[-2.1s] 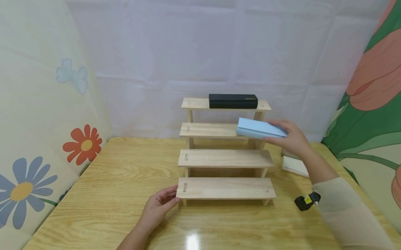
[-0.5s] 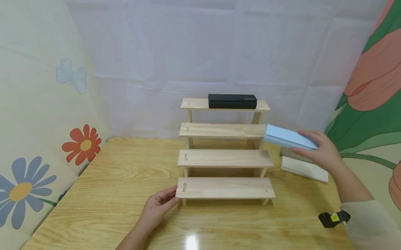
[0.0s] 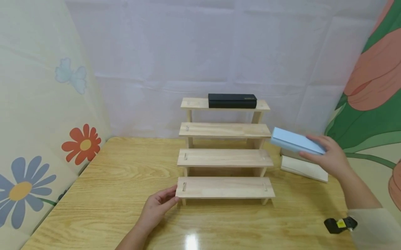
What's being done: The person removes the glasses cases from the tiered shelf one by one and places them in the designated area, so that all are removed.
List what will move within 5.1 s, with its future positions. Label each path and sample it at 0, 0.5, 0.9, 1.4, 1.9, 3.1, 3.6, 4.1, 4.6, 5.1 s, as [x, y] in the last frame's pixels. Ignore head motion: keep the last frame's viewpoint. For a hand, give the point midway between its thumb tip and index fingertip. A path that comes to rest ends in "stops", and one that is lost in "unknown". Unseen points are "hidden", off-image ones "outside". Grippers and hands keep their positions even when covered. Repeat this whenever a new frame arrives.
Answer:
light blue glasses case: [298, 142] [304, 148] [307, 155] [308, 164] [309, 171] [306, 179] stops
right hand: [289, 143] [295, 148] [299, 155] [299, 165] [301, 173] [297, 179] [295, 181] stops

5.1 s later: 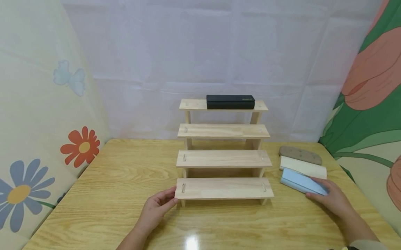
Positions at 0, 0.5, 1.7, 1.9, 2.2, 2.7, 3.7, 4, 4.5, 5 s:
light blue glasses case: [305, 182] [307, 182] [310, 178] [311, 176] stops
gray-brown glasses case: [300, 155] [300, 155] [298, 152] [296, 150] stops
right hand: [295, 184] [302, 182] [310, 176] [312, 175] [313, 175] [314, 174] [301, 160] [296, 152] [284, 133] unknown

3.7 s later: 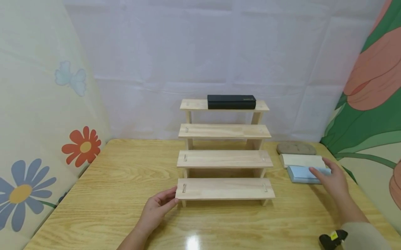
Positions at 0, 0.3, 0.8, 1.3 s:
right hand: [303, 161] [297, 152] [286, 133] unknown

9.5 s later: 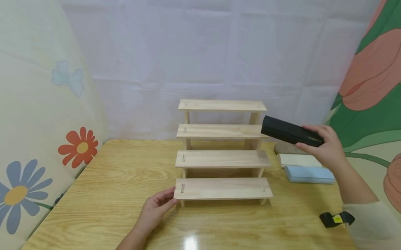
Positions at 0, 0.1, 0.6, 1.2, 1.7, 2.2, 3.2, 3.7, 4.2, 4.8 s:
black glasses case: [292, 132] [294, 134] [302, 144] [309, 155] [315, 163] [318, 172] [319, 185] [318, 189] [317, 193] [317, 195]
right hand: [285, 134] [287, 136] [295, 146] [303, 158] [306, 165] [311, 175] [311, 188] [310, 190] [308, 194] [309, 196]

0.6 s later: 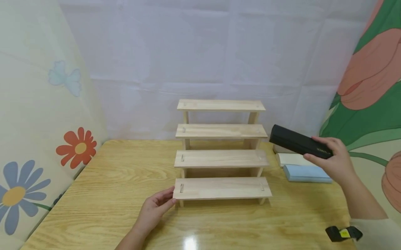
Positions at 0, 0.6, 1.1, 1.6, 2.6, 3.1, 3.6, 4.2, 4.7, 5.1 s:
black glasses case: [301, 143] [308, 155] [314, 163] [317, 171] [318, 184] [317, 189] [316, 193] [316, 195] stops
right hand: [294, 145] [301, 157] [305, 164] [309, 174] [310, 187] [309, 190] [307, 193] stops

